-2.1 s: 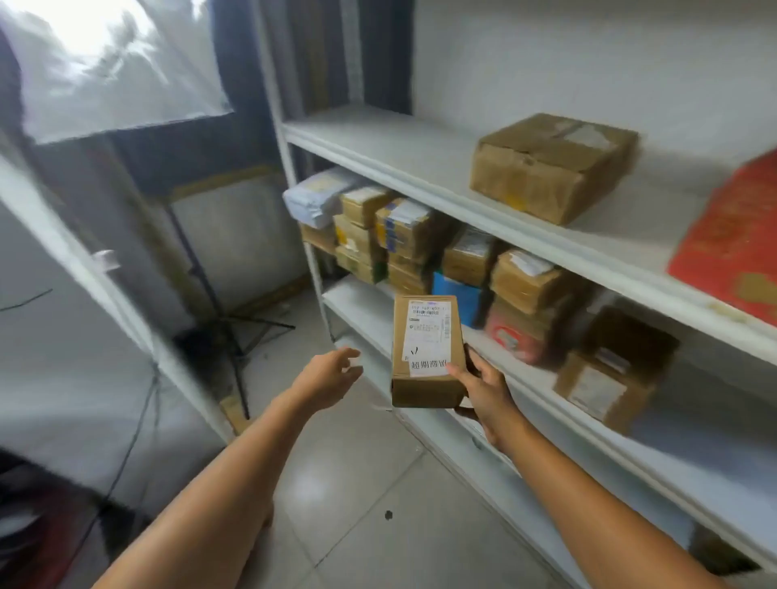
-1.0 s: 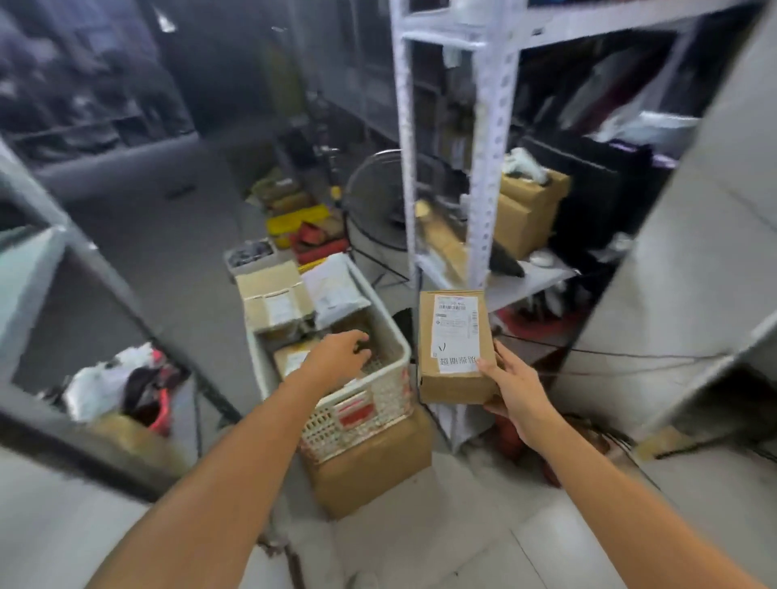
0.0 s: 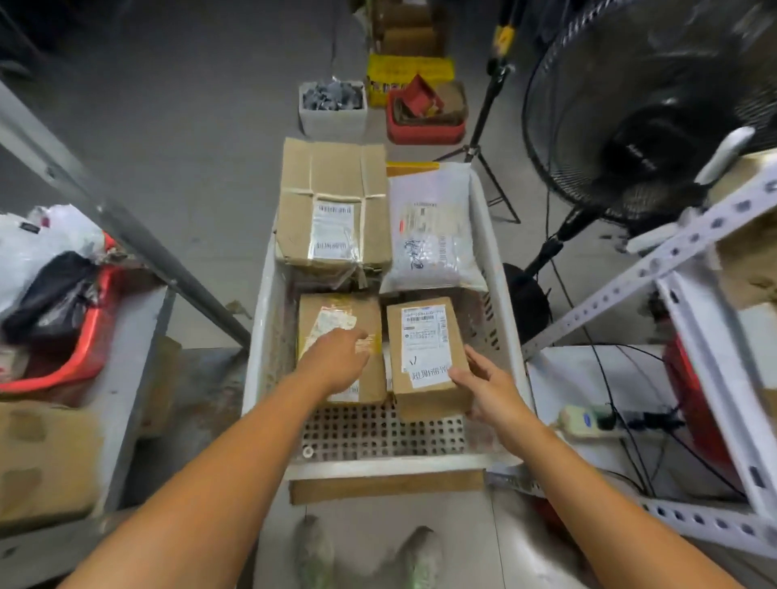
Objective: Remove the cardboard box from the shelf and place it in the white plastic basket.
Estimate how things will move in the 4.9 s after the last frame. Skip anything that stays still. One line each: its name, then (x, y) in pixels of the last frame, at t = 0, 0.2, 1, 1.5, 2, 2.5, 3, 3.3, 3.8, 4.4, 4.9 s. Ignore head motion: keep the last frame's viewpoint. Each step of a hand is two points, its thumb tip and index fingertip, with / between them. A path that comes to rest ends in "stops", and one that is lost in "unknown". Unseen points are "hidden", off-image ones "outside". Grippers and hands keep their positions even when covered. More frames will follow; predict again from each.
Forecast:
small cardboard box with check-marked white label: (427, 358) (418, 356) (411, 354) (411, 360) stops
left hand: (366, 348)/(365, 328) (372, 349)/(372, 326) (367, 365)/(371, 330) (378, 327)/(378, 307) (493, 302)/(492, 253) unknown
right hand: (451, 369)/(459, 343) (437, 363)/(446, 341) (428, 383)/(427, 352) (474, 334)/(479, 320) outside unknown

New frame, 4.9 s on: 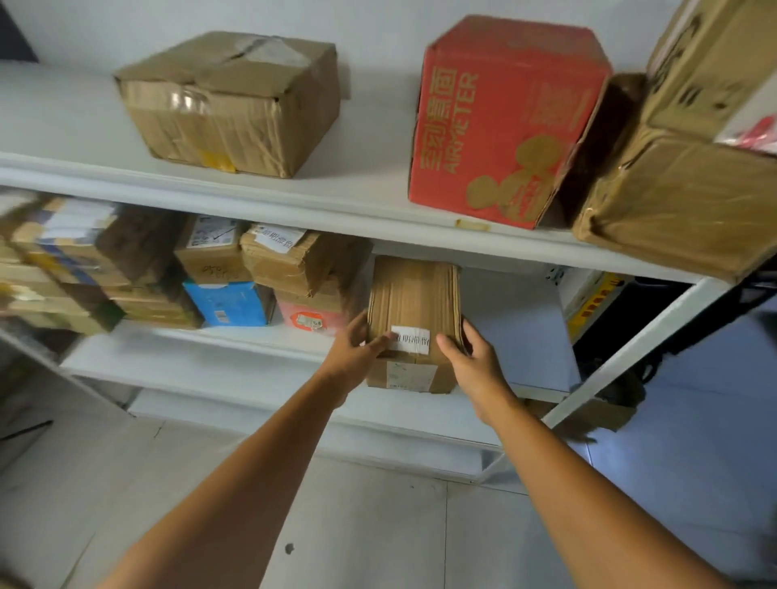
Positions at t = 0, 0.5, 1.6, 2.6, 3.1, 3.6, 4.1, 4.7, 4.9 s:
plain cardboard box with small barcode sticker: (414, 323) (279, 457) outside hidden hidden hidden hidden hidden hidden
left hand: (395, 336)/(387, 316) (254, 508)/(229, 465) unknown
right hand: (438, 335)/(448, 314) (318, 465)/(321, 410) outside unknown

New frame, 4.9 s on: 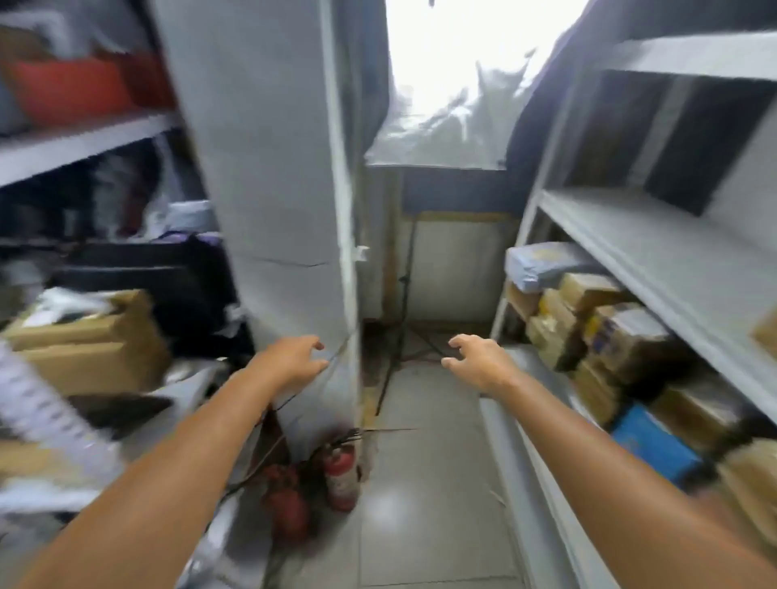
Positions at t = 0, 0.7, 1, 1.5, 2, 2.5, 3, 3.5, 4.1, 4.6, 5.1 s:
small worn cardboard box with long shipping label: (753, 480) (753, 480) (753, 480) outside outside (692, 476) (493, 343) (372, 376) outside outside outside
left hand: (326, 360)/(322, 343) (599, 414)/(605, 404) (667, 440)/(666, 430) outside (756, 480)/(769, 470) (649, 455)/(655, 441) (437, 339)/(437, 331) (292, 419)/(283, 409) outside outside outside
right hand: (440, 359)/(448, 342) (722, 525)/(747, 527) outside outside outside (708, 503)/(719, 488) (511, 358)/(514, 344) (385, 377)/(381, 355) outside outside outside

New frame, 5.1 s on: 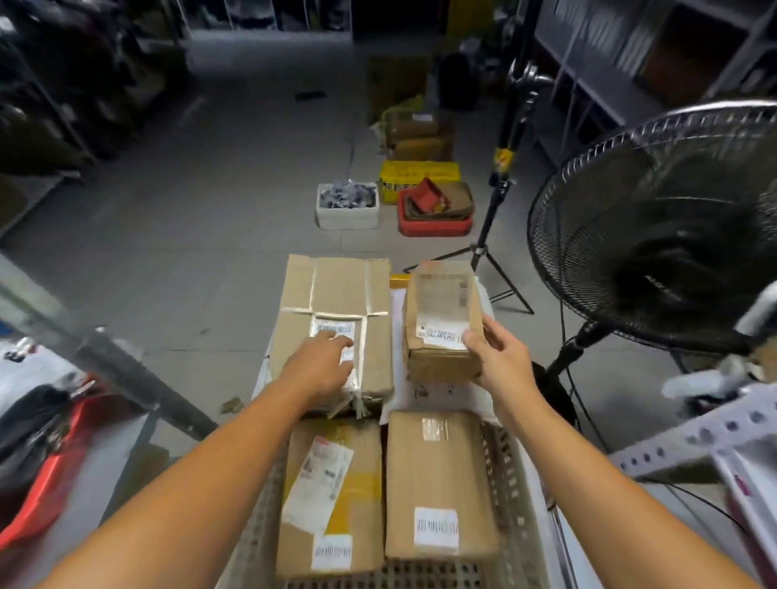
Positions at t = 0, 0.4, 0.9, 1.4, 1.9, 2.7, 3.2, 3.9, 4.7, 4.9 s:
small worn cardboard box with long shipping label: (442, 321) (418, 299) (414, 297) (412, 304) (412, 304) hidden hidden hidden hidden hidden
left hand: (350, 358)/(351, 337) (358, 341)/(359, 318) (345, 351)/(348, 332) (350, 336)/(361, 307) unknown
right hand: (464, 333)/(475, 311) (435, 314)/(444, 290) (442, 315)/(454, 305) (583, 384)/(597, 364) unknown

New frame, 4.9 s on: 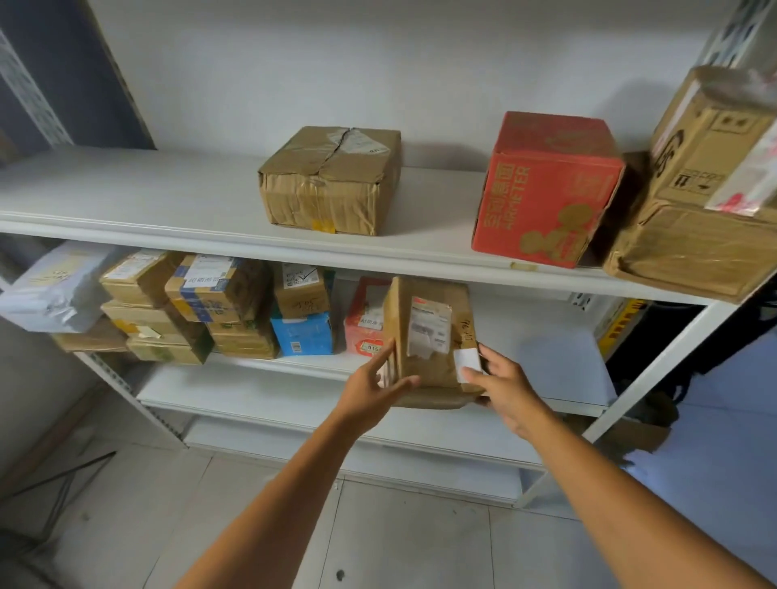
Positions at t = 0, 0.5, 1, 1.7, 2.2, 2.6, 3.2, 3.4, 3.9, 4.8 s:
flat taped cardboard box with two white labels: (431, 341) (442, 347) (433, 341) (464, 349) (544, 349) (567, 357) stops
small pink-red box with white label: (367, 319) (367, 319) (367, 319) (367, 319) (367, 319) (367, 319) (367, 319) (367, 319) (377, 320) (388, 351)
left hand: (418, 376)/(397, 337) (439, 385)/(411, 340) (422, 375)/(398, 329) (448, 379)/(434, 340) (530, 363)/(515, 330) (561, 362)/(554, 338) (479, 364)/(473, 354) (411, 364)/(407, 351) (360, 327)/(352, 319) (377, 362)/(371, 348)
right hand: (460, 373)/(461, 344) (477, 374)/(475, 348) (457, 372)/(476, 337) (484, 382)/(506, 349) (566, 370)/(572, 354) (593, 370)/(598, 358) (570, 366)/(570, 355) (508, 356)/(508, 346) (396, 323)/(409, 317) (402, 367)/(402, 347)

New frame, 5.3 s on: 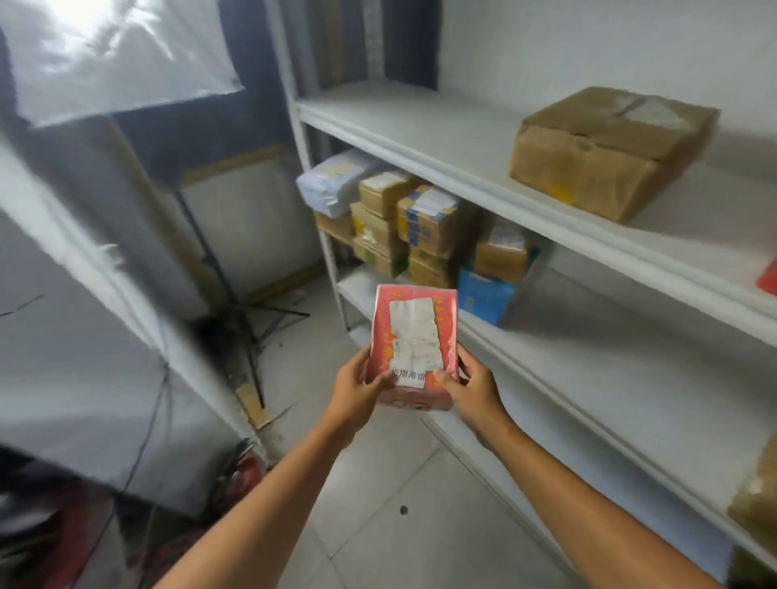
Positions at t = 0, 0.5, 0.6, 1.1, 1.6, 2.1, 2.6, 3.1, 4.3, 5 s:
small pink-red box with white label: (414, 345) (206, 401) (175, 439) outside hidden outside outside hidden hidden hidden
left hand: (396, 373)/(390, 344) (206, 439)/(178, 422) (184, 483)/(146, 470) outside unknown
right hand: (435, 369)/(437, 340) (244, 412)/(227, 377) (219, 443)/(192, 413) outside outside outside outside outside (191, 351)/(196, 328) (473, 283)/(481, 273)

